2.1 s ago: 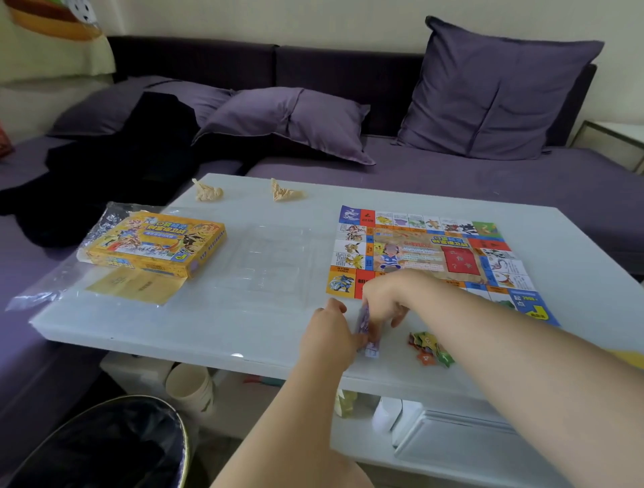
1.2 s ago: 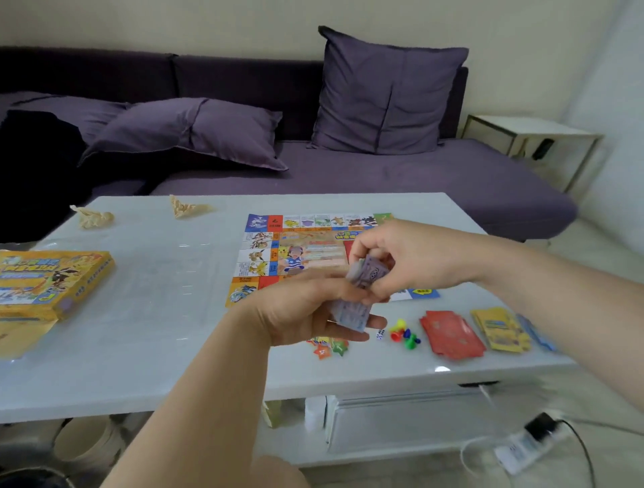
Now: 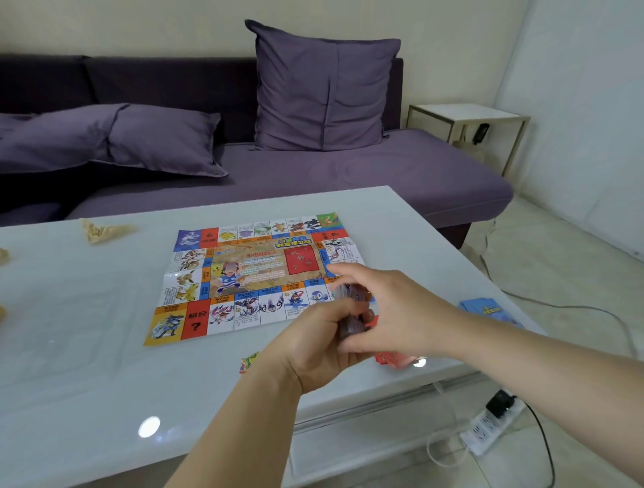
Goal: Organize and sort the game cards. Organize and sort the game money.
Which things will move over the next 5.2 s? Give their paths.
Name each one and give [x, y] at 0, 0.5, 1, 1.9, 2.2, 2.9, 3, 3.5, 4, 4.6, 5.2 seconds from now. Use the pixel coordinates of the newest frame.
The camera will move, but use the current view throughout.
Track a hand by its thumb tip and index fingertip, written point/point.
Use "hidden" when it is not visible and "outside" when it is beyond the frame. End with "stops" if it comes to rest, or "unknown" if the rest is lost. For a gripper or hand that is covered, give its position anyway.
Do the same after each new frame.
stack of play money: [351, 310] [344, 332] [362, 326] [357, 309] [344, 310] [345, 317] [343, 314] [342, 305] [398, 273] [406, 276] [399, 278]
purple play money: hidden hidden hidden hidden [372, 299] [381, 302] [378, 313] [422, 270] [475, 279] [470, 283] [465, 281]
left hand: [371, 311]/[380, 304] [364, 320]/[369, 315] [372, 311]/[388, 299] [364, 304]/[374, 293] [363, 303]/[364, 294] [360, 314]/[362, 307] [364, 312]/[365, 304] [362, 294]/[359, 292] [411, 257]/[409, 259] [419, 266]/[420, 265] [413, 269]/[411, 265]
right hand: [336, 346]/[319, 258] [332, 357]/[301, 300] [351, 341]/[319, 295] [365, 299]/[369, 301] [370, 289]/[366, 292] [376, 297]/[370, 295] [371, 308]/[364, 304] [414, 265]/[411, 266] [465, 276]/[470, 277] [459, 285]/[451, 280] [459, 279]/[445, 266]

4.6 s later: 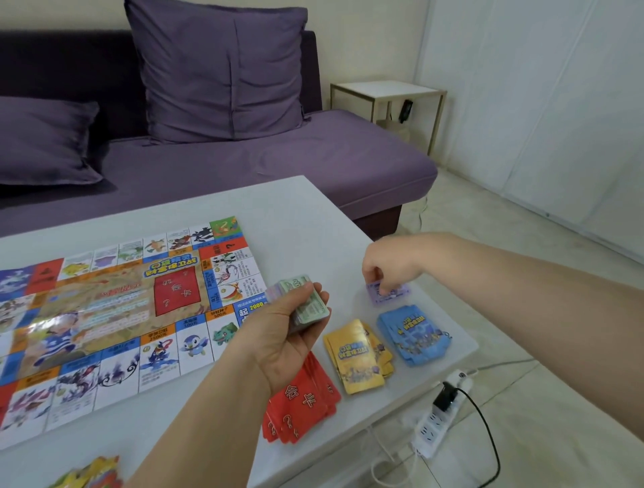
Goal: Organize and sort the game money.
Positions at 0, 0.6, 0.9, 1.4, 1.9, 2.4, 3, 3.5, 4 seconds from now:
stack of play money: [301, 303] [290, 308] [304, 312] [301, 328] [280, 305] [299, 279] [307, 279] [298, 278] [279, 274]
green play money: hidden hidden hidden [325, 326] [362, 245] [373, 276] hidden hidden [365, 273]
blue play money: hidden hidden hidden hidden hidden hidden [330, 266] [328, 266] [353, 240]
left hand: [317, 286]/[317, 285] [309, 291]/[306, 287] [330, 299]/[328, 291] [320, 328]/[324, 312] [291, 299]/[286, 290] [307, 271]/[304, 269] [319, 268]/[320, 263] [320, 273]/[321, 266] [296, 256]/[295, 254]
right hand: [379, 292]/[371, 286] [377, 286]/[362, 270] [322, 268]/[325, 281] [320, 303]/[317, 313] [364, 236]/[348, 240] [367, 267]/[359, 265] [321, 262]/[336, 270] [324, 262]/[323, 274] [352, 239]/[350, 242]

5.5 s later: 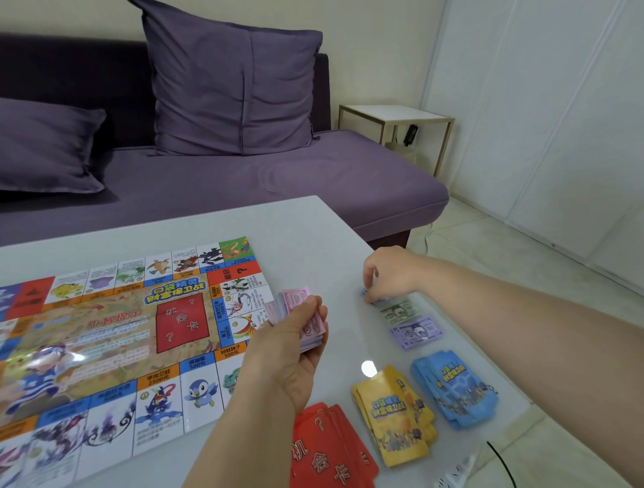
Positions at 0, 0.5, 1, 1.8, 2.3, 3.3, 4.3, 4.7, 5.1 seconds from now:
stack of play money: [301, 317] [313, 323] [314, 327] [313, 325] [332, 354] [341, 358] [315, 347] [318, 344] [322, 351]
pink play money: hidden hidden [345, 302] [367, 276] stops
purple play money: hidden hidden hidden hidden [389, 317] [412, 338] [426, 346] stops
left hand: [320, 298]/[317, 292] [318, 300]/[323, 299] [324, 315]/[329, 309] [330, 315]/[325, 307] [349, 344]/[353, 332] [364, 347]/[362, 336] [332, 334]/[334, 323] [338, 331]/[334, 321] [342, 338]/[348, 329]
right hand: [365, 297]/[365, 287] [327, 262]/[337, 273] [329, 289]/[331, 289] [362, 245]/[373, 246] [400, 303]/[401, 292] [412, 324]/[398, 322] [400, 274]/[400, 263] [379, 260]/[386, 263] [337, 324]/[349, 325]

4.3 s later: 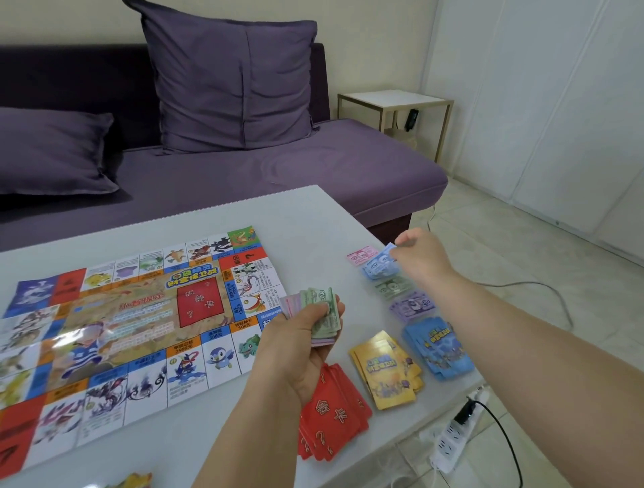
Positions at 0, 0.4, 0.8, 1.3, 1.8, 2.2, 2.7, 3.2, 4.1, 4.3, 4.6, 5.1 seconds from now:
stack of play money: [315, 315] [317, 312] [321, 317] [320, 318] [314, 320] [316, 321] [302, 319] [301, 319] [324, 319] [321, 322] [312, 323] [305, 319]
green play money: hidden hidden [347, 305] [352, 306] [355, 310] [353, 309] [346, 293] [391, 276] hidden hidden hidden hidden
left hand: [329, 303]/[331, 294] [335, 301]/[331, 292] [337, 305]/[342, 298] [340, 307]/[342, 303] [338, 308]/[337, 308] [341, 304]/[340, 308] [326, 295]/[322, 291] [320, 292]/[320, 287] [345, 315]/[349, 304] [334, 308]/[345, 300] [337, 313]/[338, 313] [322, 310]/[316, 301]
right hand: [393, 252]/[392, 242] [372, 240]/[379, 243] [333, 294]/[344, 295] [343, 299]/[344, 295] [349, 299]/[341, 284] [343, 297]/[342, 301] [348, 289]/[341, 288] [393, 274]/[391, 262] [326, 302]/[343, 305] [333, 299]/[344, 304] [336, 309]/[332, 308] [350, 293]/[350, 291]

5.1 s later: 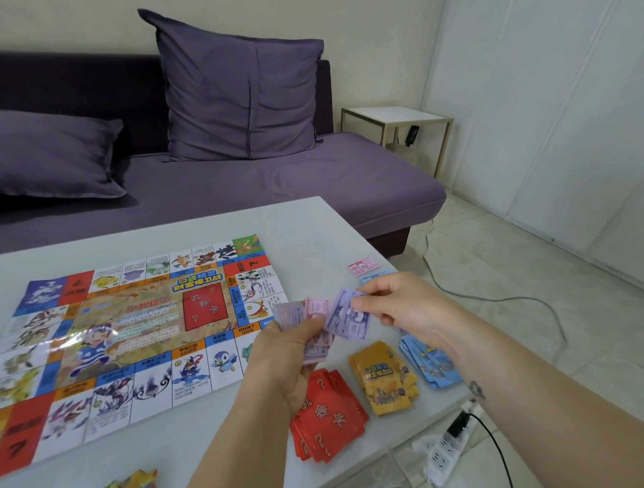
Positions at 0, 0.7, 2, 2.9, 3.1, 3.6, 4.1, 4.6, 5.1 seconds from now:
stack of play money: [307, 326] [309, 326] [298, 309] [306, 324] [311, 329] [312, 332] [309, 334] [298, 328] [305, 329]
purple play money: [349, 315] [409, 315] [402, 315] hidden hidden hidden hidden hidden hidden
purple play money: hidden hidden hidden [338, 319] [338, 316] [346, 317] [344, 320] [338, 302] [413, 305]
left hand: [324, 318]/[318, 309] [324, 315]/[322, 303] [312, 298]/[317, 289] [329, 314]/[326, 308] [328, 313]/[334, 312] [336, 318]/[340, 315] [336, 318]/[331, 314] [323, 306]/[322, 299] [326, 304]/[326, 296]
right hand: [351, 302]/[350, 301] [410, 302]/[415, 292] [365, 253]/[364, 250] [331, 306]/[328, 303] [338, 305]/[337, 308] [340, 309]/[336, 310] [342, 307]/[346, 314] [343, 293]/[339, 306] [421, 297]/[417, 288]

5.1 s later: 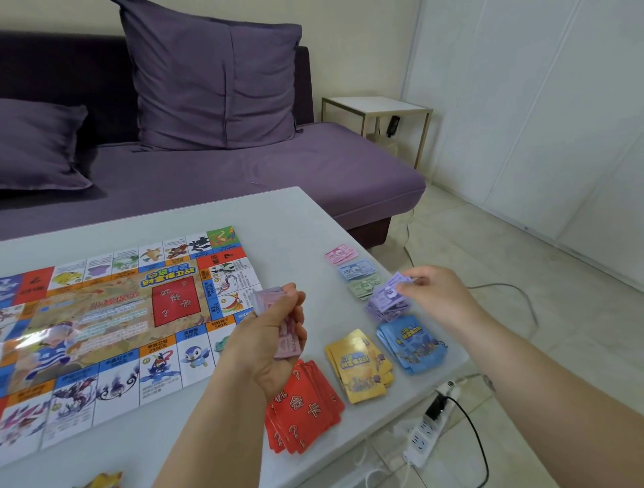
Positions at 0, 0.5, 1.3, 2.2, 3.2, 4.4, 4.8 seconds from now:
stack of play money: [279, 320] [310, 329] [294, 319] [282, 304] [289, 346] [311, 346] [313, 339]
purple play money: [390, 293] [383, 309] [383, 309] [383, 309] hidden hidden hidden
pink play money: hidden hidden [351, 268] [336, 254] stops
purple play money: hidden hidden hidden hidden [331, 324] [393, 296] [390, 306]
left hand: [301, 294]/[300, 286] [315, 311]/[320, 301] [307, 308]/[307, 291] [296, 292]/[292, 282] [303, 339]/[310, 327] [314, 334]/[321, 323] [325, 332]/[334, 314]
right hand: [398, 285]/[394, 276] [362, 271]/[361, 265] [346, 268]/[342, 269] [287, 266]/[301, 281] [334, 308]/[328, 314] [403, 288]/[405, 278] [397, 272]/[402, 270]

